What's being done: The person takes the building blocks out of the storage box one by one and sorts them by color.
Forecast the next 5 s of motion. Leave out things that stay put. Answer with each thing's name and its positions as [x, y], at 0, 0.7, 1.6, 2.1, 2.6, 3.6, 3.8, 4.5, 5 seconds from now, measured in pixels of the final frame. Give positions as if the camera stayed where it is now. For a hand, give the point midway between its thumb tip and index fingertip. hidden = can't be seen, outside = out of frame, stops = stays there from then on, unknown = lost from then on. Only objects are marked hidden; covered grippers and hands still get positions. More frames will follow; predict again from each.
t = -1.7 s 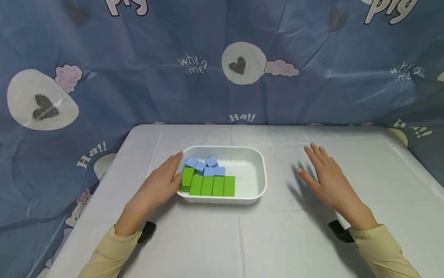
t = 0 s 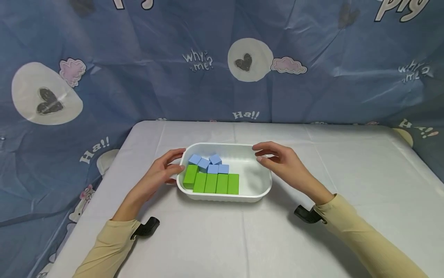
light blue cube block: [223, 169] [223, 169] [223, 169] [223, 169] [224, 170] [225, 165] [225, 163] [230, 154] [242, 150]
right hand: [251, 154] [237, 161] [225, 164] [218, 169] [218, 171] [219, 165] [219, 162] [225, 153] [237, 149]

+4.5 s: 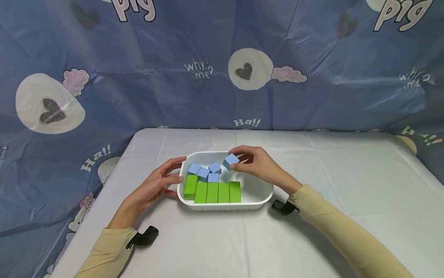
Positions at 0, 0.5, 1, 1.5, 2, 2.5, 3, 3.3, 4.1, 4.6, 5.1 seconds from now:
light blue cube block: [231, 161] [243, 157] [259, 152] [278, 153] [285, 161] [283, 166] stops
right hand: [225, 161] [238, 156] [255, 151] [273, 151] [279, 159] [278, 164] [279, 164] [282, 159] [268, 150] [248, 157] [230, 164]

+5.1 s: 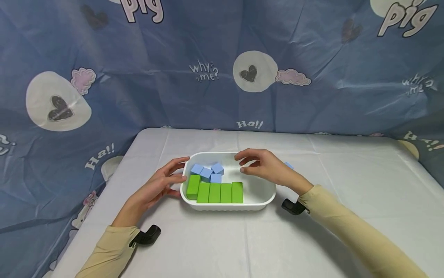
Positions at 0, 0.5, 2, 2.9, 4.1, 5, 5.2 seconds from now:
light blue cube block: [217, 168] [217, 168] [228, 176] [228, 172] [249, 160] [287, 150] [293, 150]
right hand: [234, 165] [223, 168] [224, 175] [224, 171] [246, 161] [284, 151] [290, 150]

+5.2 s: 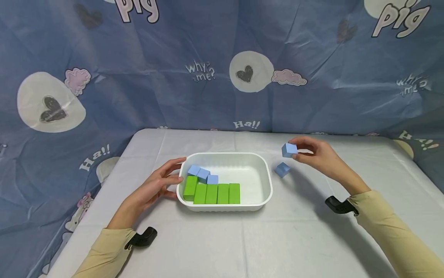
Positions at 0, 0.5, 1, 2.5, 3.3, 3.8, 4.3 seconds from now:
light blue cube block: [289, 150] [301, 157] [301, 168] stops
right hand: [286, 150] [297, 157] [297, 167] [303, 155] [276, 156] [252, 164] [230, 172]

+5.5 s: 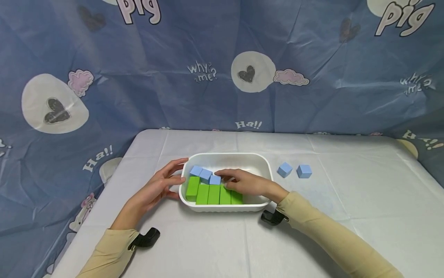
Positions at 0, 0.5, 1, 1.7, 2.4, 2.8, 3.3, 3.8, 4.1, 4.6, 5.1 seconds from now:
light blue cube block: [215, 180] [216, 179] [218, 179] [219, 178] [219, 177] [220, 177] [221, 177] [221, 172] [221, 170] [224, 166] [234, 162]
right hand: [216, 179] [216, 177] [216, 176] [220, 177] [219, 177] [219, 177] [220, 177] [220, 171] [220, 169] [222, 165] [232, 161]

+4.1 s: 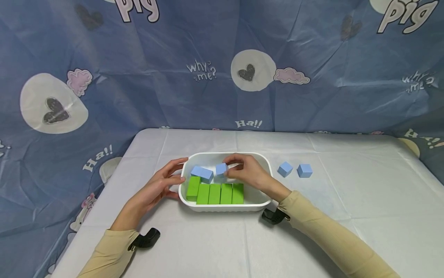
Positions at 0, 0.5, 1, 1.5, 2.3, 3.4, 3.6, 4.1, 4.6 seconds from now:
light blue cube block: [221, 170] [224, 166] [234, 162] [250, 158] [281, 148] [318, 152] [322, 155] [325, 167] [325, 170]
right hand: [220, 169] [222, 164] [232, 160] [248, 156] [281, 147] [317, 151] [321, 154] [325, 164] [324, 166]

